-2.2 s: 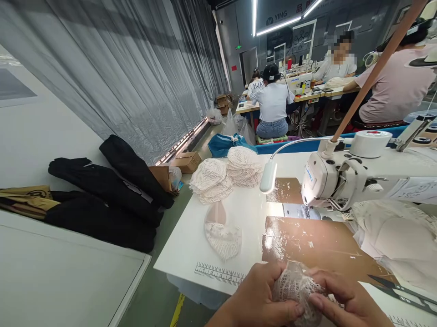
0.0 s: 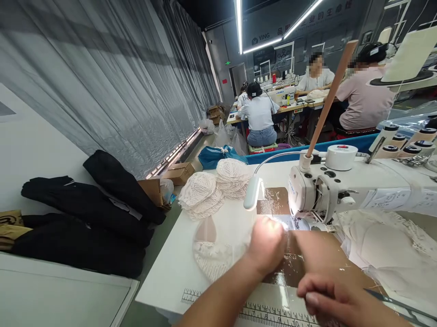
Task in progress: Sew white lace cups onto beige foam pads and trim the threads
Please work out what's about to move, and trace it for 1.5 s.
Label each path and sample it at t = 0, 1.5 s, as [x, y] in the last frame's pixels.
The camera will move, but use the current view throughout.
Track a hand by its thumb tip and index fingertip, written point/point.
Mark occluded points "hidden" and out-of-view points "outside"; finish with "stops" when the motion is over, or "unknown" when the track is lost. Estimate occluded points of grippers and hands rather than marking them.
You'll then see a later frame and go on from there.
white lace cup with beige foam pad: [274, 233] [284, 235]
left hand: [278, 234]/[279, 242] [294, 235]/[298, 227]
right hand: [309, 286]/[306, 297] [315, 247]/[298, 244]

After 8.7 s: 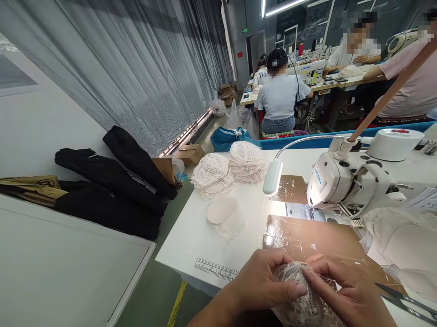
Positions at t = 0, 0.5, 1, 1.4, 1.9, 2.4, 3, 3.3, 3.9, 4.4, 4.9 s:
white lace cup with beige foam pad: [300, 294] [309, 295] [300, 275] [284, 217] [290, 225] [289, 213] [289, 210] [289, 208] [308, 257] [304, 250] [297, 232]
left hand: [306, 295]/[300, 278] [312, 289]/[306, 282] [284, 241]/[280, 247] [293, 229]/[296, 235] [310, 235]/[311, 239] [307, 224]/[313, 222] [304, 219]/[310, 211] [296, 221]/[306, 215] [312, 247]/[314, 236] [306, 240]/[311, 219] [295, 228]/[308, 218]
right hand: [304, 269]/[308, 287] [307, 267]/[315, 281] [322, 250]/[313, 253] [334, 240]/[324, 241] [332, 246]/[311, 235] [333, 238]/[310, 223] [338, 242]/[311, 223] [331, 237]/[311, 227] [334, 244]/[324, 248] [334, 238]/[312, 228] [332, 238]/[315, 237]

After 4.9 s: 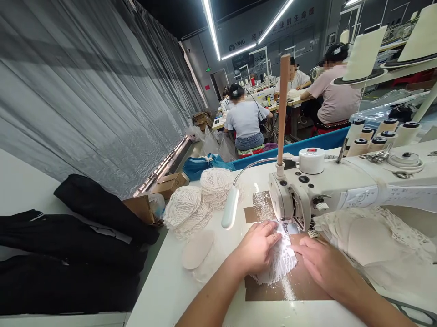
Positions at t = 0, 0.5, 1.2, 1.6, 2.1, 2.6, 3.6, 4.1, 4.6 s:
white lace cup with beige foam pad: [277, 254] [276, 258] [273, 257] [272, 257] [272, 257] [273, 255] [262, 231] [263, 230] [274, 251]
left hand: [273, 251]/[283, 236] [279, 252]/[277, 257] [287, 269]/[296, 264] [290, 272]/[297, 264] [288, 270]/[295, 255] [284, 266]/[292, 250] [277, 240]/[286, 232] [272, 238]/[277, 227] [285, 247]/[287, 242]
right hand: [307, 252]/[294, 254] [309, 253]/[294, 249] [316, 273]/[302, 276] [314, 266]/[304, 272] [314, 265]/[305, 270] [310, 261]/[304, 270] [310, 248]/[287, 236] [307, 247]/[289, 239] [305, 247]/[288, 240]

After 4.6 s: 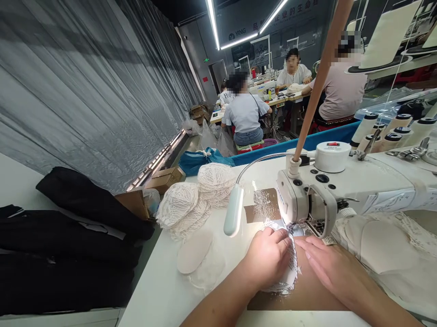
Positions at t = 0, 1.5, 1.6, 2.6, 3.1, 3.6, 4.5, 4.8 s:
white lace cup with beige foam pad: [279, 254] [277, 247] [277, 245] [270, 233] stops
left hand: [291, 251]/[293, 245] [289, 256]/[293, 239] [290, 256]/[293, 239] [291, 256]/[292, 243] [291, 260]/[292, 253] [289, 254]/[294, 244] [288, 254]/[281, 257] [287, 254]/[283, 254]
right hand: [313, 252]/[293, 243] [312, 253]/[292, 241] [312, 253]/[292, 241] [311, 249]/[294, 240] [312, 255]/[292, 249] [312, 252]/[293, 240] [313, 258]/[294, 249] [314, 265]/[296, 265]

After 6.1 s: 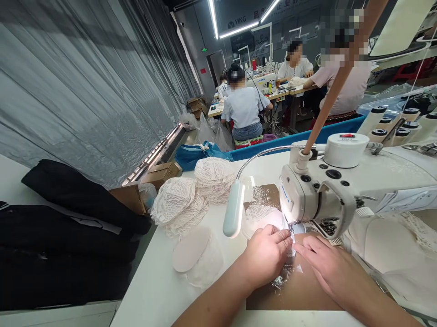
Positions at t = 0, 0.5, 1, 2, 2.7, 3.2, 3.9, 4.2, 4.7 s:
white lace cup with beige foam pad: [195, 253] [195, 253] [195, 253] [195, 253] [195, 253] [195, 253] [285, 289] [290, 277] [291, 280]
white lace cup with beige foam pad: [269, 227] [268, 226] [267, 225] [265, 222] [255, 221] [247, 231] [244, 227] stops
left hand: [289, 251]/[294, 243] [288, 248]/[289, 237] [286, 253]/[292, 246] [288, 247]/[293, 238] [276, 232]/[274, 219] [250, 236]/[238, 223] [279, 285]/[281, 255] [278, 245]/[279, 246] [297, 264]/[296, 250]
right hand: [317, 257]/[295, 251] [317, 249]/[295, 235] [317, 255]/[294, 246] [314, 249]/[293, 238] [312, 251]/[292, 241] unknown

